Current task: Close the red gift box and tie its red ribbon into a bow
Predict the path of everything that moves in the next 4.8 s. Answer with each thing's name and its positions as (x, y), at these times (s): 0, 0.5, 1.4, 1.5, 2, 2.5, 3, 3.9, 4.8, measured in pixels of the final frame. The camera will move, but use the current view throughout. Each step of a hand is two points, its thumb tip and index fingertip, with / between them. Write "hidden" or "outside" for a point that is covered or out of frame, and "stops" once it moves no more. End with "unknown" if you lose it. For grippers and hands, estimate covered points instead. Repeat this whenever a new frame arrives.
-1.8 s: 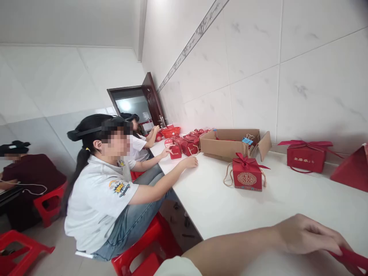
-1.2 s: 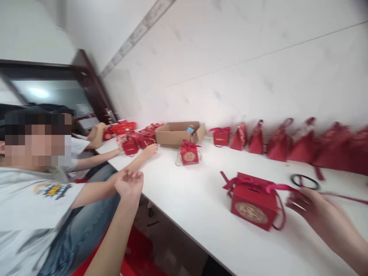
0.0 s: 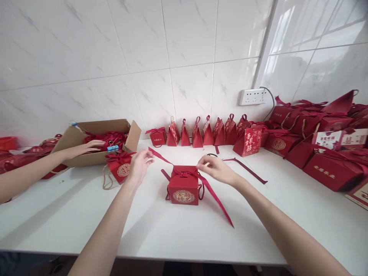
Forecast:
red gift box with gold emblem: (184, 187) (184, 187) (184, 187) (184, 187) (184, 187) (184, 187) (184, 187) (184, 187) (204, 222)
red satin ribbon: (187, 173) (186, 175) (188, 179) (187, 179) (191, 182) (190, 183) (190, 168) (191, 176) (206, 217)
left hand: (149, 150)/(151, 155) (178, 171)/(173, 176) (49, 105)/(73, 111) (29, 104)/(55, 101) (178, 176)/(174, 183) (170, 186)/(162, 197) (164, 149)/(173, 145) (152, 134)/(148, 143) (205, 212)/(197, 206)
right hand: (198, 165)/(201, 169) (197, 179)/(202, 181) (205, 184)/(216, 189) (204, 178)/(215, 188) (201, 190)/(207, 196) (212, 181)/(215, 182) (200, 160)/(192, 151) (204, 155)/(219, 165) (209, 204)/(203, 207)

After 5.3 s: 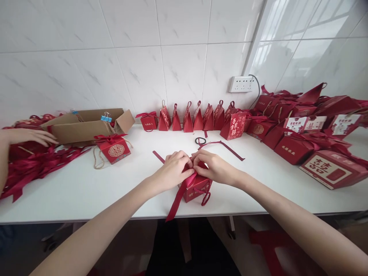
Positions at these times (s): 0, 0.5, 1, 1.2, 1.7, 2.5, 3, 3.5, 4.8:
red gift box with gold emblem: (195, 186) (196, 187) (197, 188) (198, 188) (198, 187) (197, 181) (195, 179) (194, 154) (186, 159)
red satin ribbon: (189, 178) (189, 177) (190, 178) (190, 179) (190, 177) (198, 160) (200, 130) (200, 115) (187, 116)
left hand: (194, 170)/(192, 171) (192, 171)/(192, 170) (191, 172)/(189, 172) (191, 172)/(190, 172) (189, 167)/(190, 167) (190, 165)/(192, 165) (185, 129)/(187, 129) (188, 105)/(190, 116) (191, 103)/(198, 120)
right hand: (195, 167)/(196, 170) (197, 170)/(198, 173) (198, 173)/(196, 174) (198, 173)/(198, 176) (199, 168)/(201, 170) (208, 147)/(213, 156) (208, 99)/(203, 110) (201, 95)/(197, 103) (185, 109)/(191, 102)

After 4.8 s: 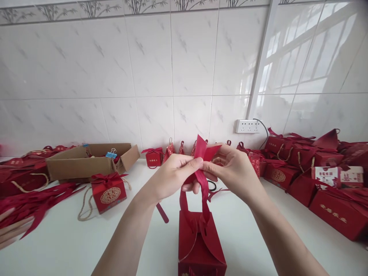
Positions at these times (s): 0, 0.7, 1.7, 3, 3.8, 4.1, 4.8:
red gift box with gold emblem: (201, 245) (201, 245) (201, 245) (204, 267) (208, 274) (206, 267) (207, 270)
red satin ribbon: (200, 170) (194, 167) (198, 172) (201, 227) (203, 229) (202, 231) (203, 237)
left hand: (205, 158)/(214, 177) (197, 151)/(203, 165) (199, 157)/(201, 170) unknown
right hand: (197, 163)/(203, 153) (200, 164)/(201, 165) (204, 175)/(198, 174) (217, 218)/(225, 247) (218, 228)/(228, 244) (223, 235)/(233, 243) (229, 238)/(238, 250)

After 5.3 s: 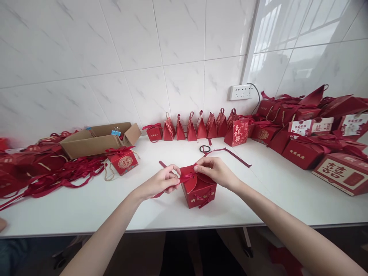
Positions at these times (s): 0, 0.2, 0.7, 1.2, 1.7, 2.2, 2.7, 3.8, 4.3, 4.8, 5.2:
red gift box with gold emblem: (198, 188) (199, 188) (199, 191) (198, 190) (201, 193) (203, 191) stops
red satin ribbon: (189, 176) (190, 175) (192, 175) (193, 169) (194, 170) (196, 171) (199, 173) (200, 176) (202, 178) (196, 180) (199, 176)
left hand: (183, 180)/(181, 180) (183, 184)/(180, 183) (195, 172)/(191, 176) (192, 159)/(191, 162) (195, 174)/(196, 177) (195, 167)/(192, 172) (196, 169)/(191, 174) (193, 180)/(189, 186) (189, 179)/(185, 188) (188, 180)/(185, 189) (192, 180)/(186, 189)
right hand: (193, 167)/(194, 172) (196, 169)/(192, 172) (195, 171)/(193, 171) (192, 173)/(191, 175) (195, 169)/(194, 171) (198, 168)/(197, 170) (202, 172)/(204, 174) (206, 179)/(208, 181) (214, 176)/(215, 177) (199, 178)/(198, 181) (209, 168)/(216, 175)

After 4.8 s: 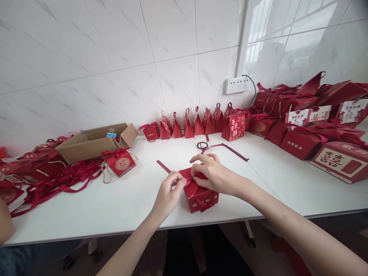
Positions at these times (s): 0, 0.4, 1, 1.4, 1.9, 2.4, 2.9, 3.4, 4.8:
red gift box with gold emblem: (201, 192) (201, 190) (198, 190) (197, 191) (197, 191) (199, 191) (199, 192) (200, 190) (195, 176)
red satin ribbon: (193, 178) (195, 174) (193, 177) (193, 176) (193, 175) (196, 177) (199, 179) (200, 179) (195, 162)
left hand: (184, 179)/(182, 188) (188, 178)/(183, 187) (185, 181)/(180, 195) (183, 183)/(177, 196) (187, 174)/(177, 188) (186, 179)/(176, 193) (186, 183)/(177, 195) (186, 183)/(179, 193) (189, 172)/(189, 176)
right hand: (195, 176)/(195, 179) (205, 166)/(212, 172) (205, 175)/(229, 186) (208, 173)/(217, 183) (200, 173)/(215, 186) (208, 168)/(213, 181) (214, 172)/(218, 184) (219, 174)/(218, 184) (204, 164)/(208, 157)

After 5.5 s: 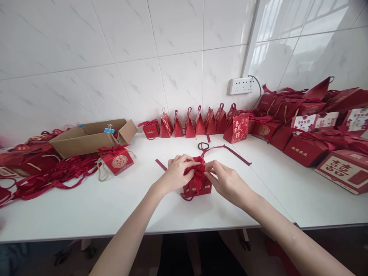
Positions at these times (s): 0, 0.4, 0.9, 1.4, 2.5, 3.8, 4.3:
left hand: (192, 170)/(202, 167) (192, 169)/(202, 165) (193, 167)/(197, 158) (194, 168)/(195, 164) (188, 167)/(195, 163) (189, 164)/(191, 168) (185, 164)/(180, 170)
right hand: (208, 171)/(207, 173) (213, 179)/(212, 181) (211, 180)/(215, 180) (210, 178)/(211, 178) (208, 192)/(203, 191) (202, 186)/(199, 179) (199, 160)/(207, 169)

